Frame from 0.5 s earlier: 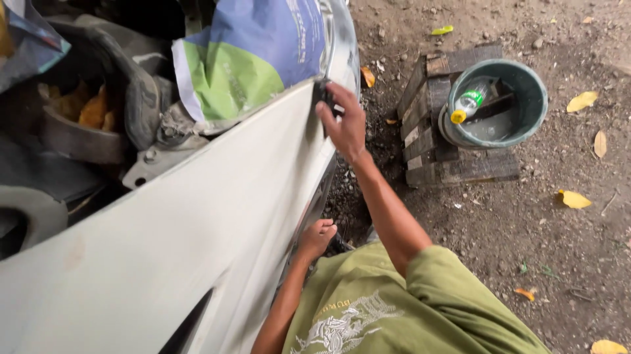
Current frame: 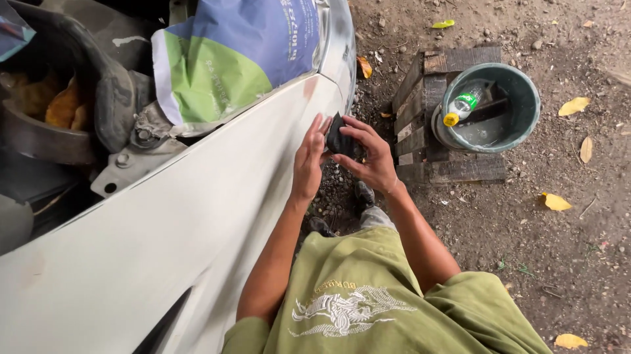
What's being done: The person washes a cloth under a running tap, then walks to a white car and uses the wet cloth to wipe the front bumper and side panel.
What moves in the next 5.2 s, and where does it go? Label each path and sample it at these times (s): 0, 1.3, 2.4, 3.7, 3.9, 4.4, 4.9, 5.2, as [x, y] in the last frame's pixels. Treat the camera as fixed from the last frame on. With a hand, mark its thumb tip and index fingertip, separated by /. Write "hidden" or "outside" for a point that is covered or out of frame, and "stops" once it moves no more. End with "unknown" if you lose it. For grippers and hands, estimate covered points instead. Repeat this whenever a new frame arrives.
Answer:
black sanding block with sandpaper: [338, 137] [326, 137] [312, 101] hidden hidden [367, 130] [310, 98] [304, 103]
left hand: [317, 137]/[318, 117] [329, 136]/[318, 123] [331, 194]/[325, 185] [356, 188]/[349, 177] [363, 186]/[355, 176] [340, 195]/[344, 178] [315, 223]/[312, 213] [318, 219]/[316, 209]
right hand: [337, 157]/[343, 127] [324, 148]/[332, 124] [306, 99]/[318, 78] [481, 134]/[495, 127] [473, 138]/[482, 131] [360, 138]/[367, 116] [304, 102]/[315, 84] [303, 98]/[315, 79]

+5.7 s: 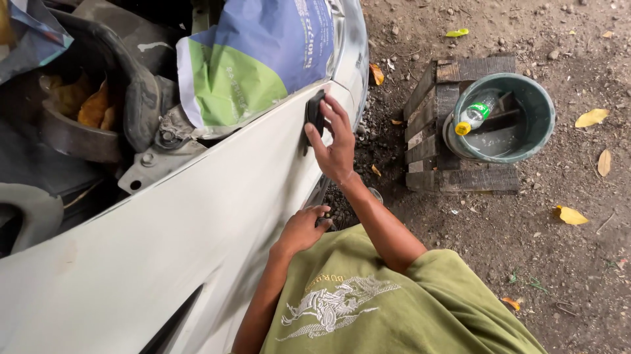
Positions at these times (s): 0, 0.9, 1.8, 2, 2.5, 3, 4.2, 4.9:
black sanding block with sandpaper: [314, 117] [328, 95] [319, 121] [318, 124] [321, 110] [319, 116] [325, 100] [319, 107]

